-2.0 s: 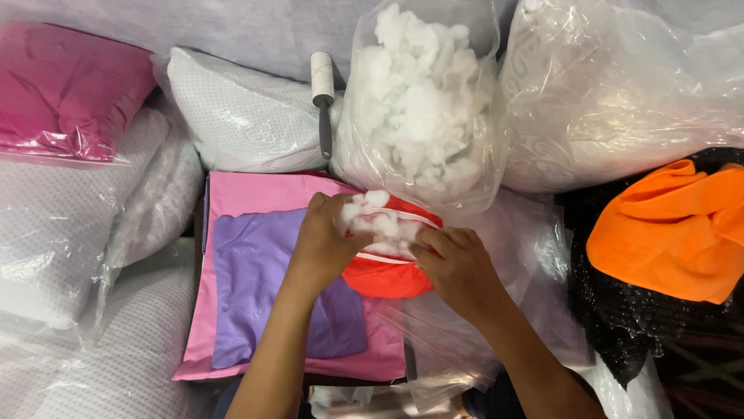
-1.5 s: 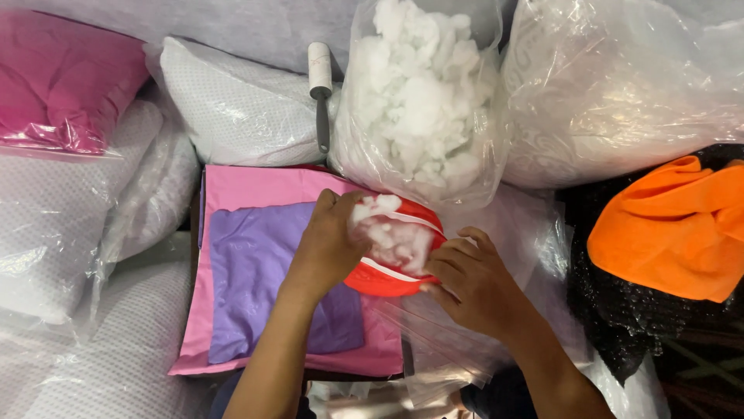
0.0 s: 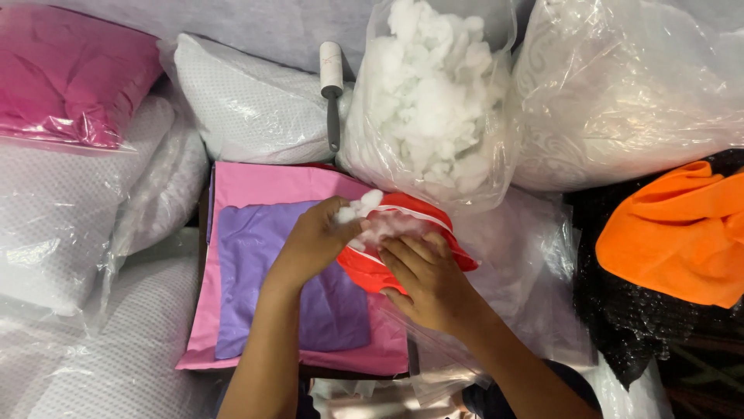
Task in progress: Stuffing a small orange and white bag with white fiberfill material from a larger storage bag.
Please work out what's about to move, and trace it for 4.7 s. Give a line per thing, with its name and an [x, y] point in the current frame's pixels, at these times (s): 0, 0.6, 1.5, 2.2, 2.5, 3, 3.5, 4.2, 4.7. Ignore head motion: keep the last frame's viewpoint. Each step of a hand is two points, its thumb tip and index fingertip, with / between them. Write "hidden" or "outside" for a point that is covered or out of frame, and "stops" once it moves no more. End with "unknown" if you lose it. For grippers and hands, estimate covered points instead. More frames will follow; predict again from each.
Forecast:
small orange bag with white zipper: [398, 243] [398, 243] [404, 245] [409, 240] [406, 241] [406, 242] [409, 241] [411, 239] [415, 240]
clump of white fiberfill: [358, 208] [352, 210] [355, 208] [346, 202] [354, 202] [353, 198] [357, 201] [360, 201] [373, 209]
left hand: [369, 225]/[367, 213] [362, 220]/[368, 205] [377, 222]/[361, 207] [369, 201]/[362, 197] [374, 209]/[368, 205] [378, 207]/[368, 197] [375, 208]/[368, 205] [380, 215]/[372, 195] [344, 225]/[358, 201]
right hand: [382, 289]/[378, 251] [381, 281]/[379, 247] [461, 234]/[468, 234] [489, 222]/[481, 223] [479, 236]/[482, 226] [474, 234]/[478, 233] [483, 237]/[477, 227] [439, 255]/[446, 230] [470, 241]/[472, 218]

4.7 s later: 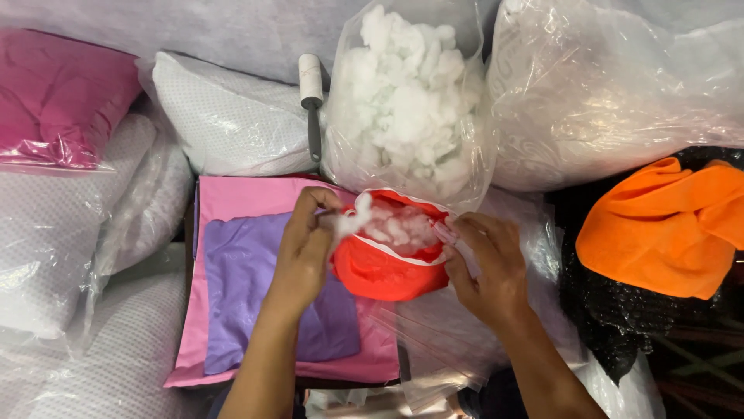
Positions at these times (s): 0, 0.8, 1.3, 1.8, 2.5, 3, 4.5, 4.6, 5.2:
clump of white fiberfill: [352, 218] [352, 210] [366, 221] [402, 240] [374, 218] [409, 226] [380, 238] [376, 245] [378, 236]
left hand: [324, 234]/[337, 210] [347, 215]/[349, 209] [358, 239]/[370, 191] [382, 245]/[379, 228] [369, 228]/[359, 212] [371, 226]/[371, 222] [371, 234]/[367, 221] [376, 231]/[377, 224] [364, 231]/[356, 222]
right hand: [448, 245]/[448, 222] [475, 229]/[480, 231] [434, 242]/[425, 241] [455, 243]/[458, 238] [430, 237]/[426, 218] [468, 233]/[472, 231] [402, 259]/[387, 245] [385, 270]/[366, 249] [393, 270]/[385, 264]

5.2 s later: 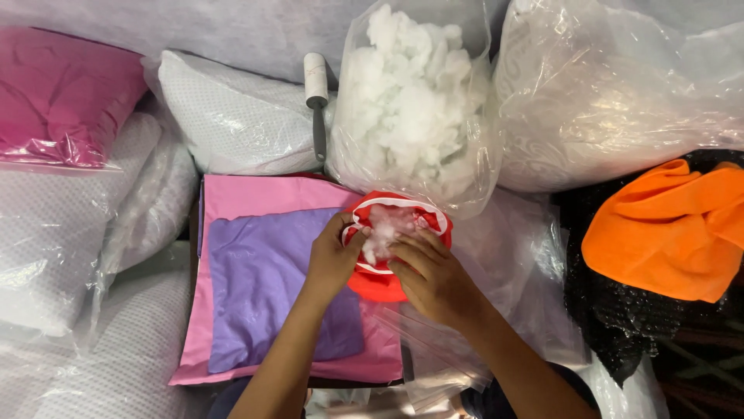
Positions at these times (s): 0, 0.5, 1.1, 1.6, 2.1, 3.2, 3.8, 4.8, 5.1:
small orange bag with white zipper: [394, 247] [394, 247] [392, 248] [393, 257] [392, 255] [399, 262] [399, 267] [400, 266] [396, 259]
left hand: [368, 230]/[361, 221] [376, 244]/[362, 216] [361, 223]/[358, 213] [340, 216]/[341, 220] [333, 219]/[351, 218] [376, 240]/[375, 234] [400, 250]/[389, 228] [352, 231]/[356, 225] [357, 237]/[350, 235]
right hand: [397, 269]/[389, 264] [405, 265]/[403, 266] [437, 246]/[433, 243] [442, 257]/[447, 245] [443, 265]/[448, 246] [410, 271]/[423, 258] [438, 241]/[441, 244] [465, 243]/[470, 240] [437, 259]/[452, 222]

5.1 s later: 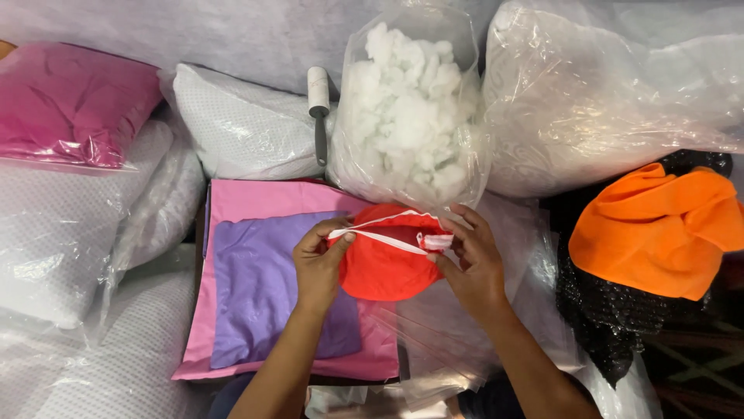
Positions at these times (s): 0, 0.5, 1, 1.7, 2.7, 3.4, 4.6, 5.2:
left hand: [354, 234]/[348, 231] [346, 234]/[351, 234] [385, 249]/[384, 248] [363, 242]/[357, 235] [360, 249]/[358, 244] [336, 230]/[339, 220] [315, 221]/[321, 215] [341, 238]/[335, 238]
right hand: [430, 254]/[443, 219] [450, 245]/[450, 240] [398, 268]/[387, 255] [449, 246]/[450, 221] [474, 244]/[471, 230] [450, 240]/[460, 245] [460, 247]/[450, 245] [438, 260]/[430, 258]

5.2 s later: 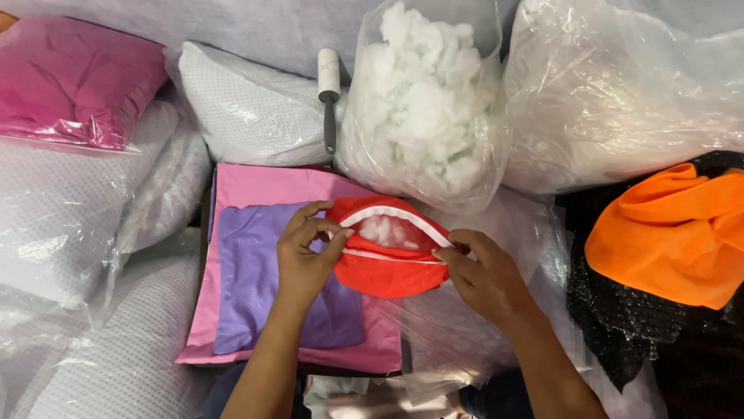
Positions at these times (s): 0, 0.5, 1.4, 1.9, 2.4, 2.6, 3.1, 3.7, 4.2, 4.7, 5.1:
small orange bag with white zipper: [389, 247] [389, 242] [384, 244] [395, 247] [400, 243] [399, 242] [404, 245] [403, 239] stops
small tuft of white fiberfill: hidden hidden hidden hidden hidden hidden hidden hidden [472, 107] [496, 130] [479, 191]
left hand: [349, 231]/[342, 230] [335, 231]/[339, 213] [365, 239]/[371, 227] [370, 241]/[373, 231] [347, 246]/[365, 238] [375, 250]/[362, 212] [352, 227]/[361, 222] [363, 231]/[354, 207] [347, 227]/[344, 206] [333, 224]/[335, 206] [344, 229]/[342, 207]
right hand: [449, 257]/[441, 255] [447, 254]/[441, 247] [413, 244]/[405, 236] [418, 262]/[413, 252] [461, 254]/[451, 258] [457, 262]/[442, 256] [471, 247]/[456, 239] [488, 233]/[472, 222] [466, 114]/[473, 96] [497, 137]/[503, 140] [486, 189]/[497, 181]

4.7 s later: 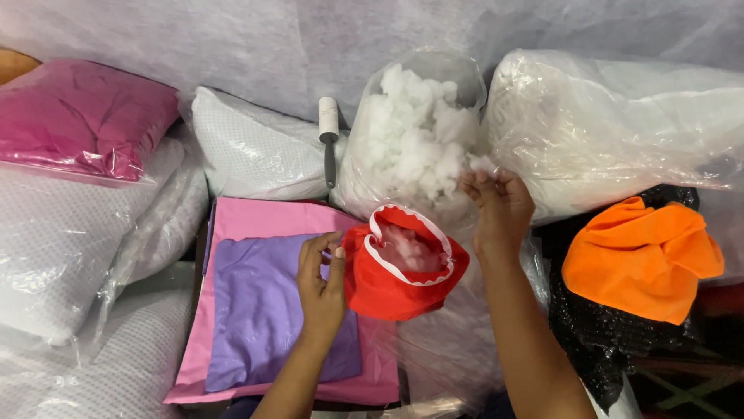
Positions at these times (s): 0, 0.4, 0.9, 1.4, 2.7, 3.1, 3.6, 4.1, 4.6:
small orange bag with white zipper: [402, 263] [404, 259] [403, 258] [405, 255] [410, 249] stops
small tuft of white fiberfill: [480, 166] [469, 218] [419, 247] hidden hidden hidden hidden hidden hidden
wispy tuft of white fiberfill: hidden hidden hidden hidden [439, 224] [424, 239] [506, 225] [416, 231] [423, 238]
left hand: [339, 248]/[341, 232] [351, 252]/[349, 232] [350, 247]/[349, 230] [348, 247]/[350, 229] [378, 235]/[378, 230] [428, 258]/[411, 212] [382, 225]/[387, 220] [400, 229]/[408, 205] [424, 242]/[421, 209]
right hand: [481, 172]/[486, 175] [475, 216]/[484, 209] [454, 234]/[445, 229] [454, 215]/[460, 195] [490, 217]/[486, 212] [446, 239]/[443, 224] [500, 226]/[510, 212] [450, 242]/[449, 217] [452, 240]/[447, 233]

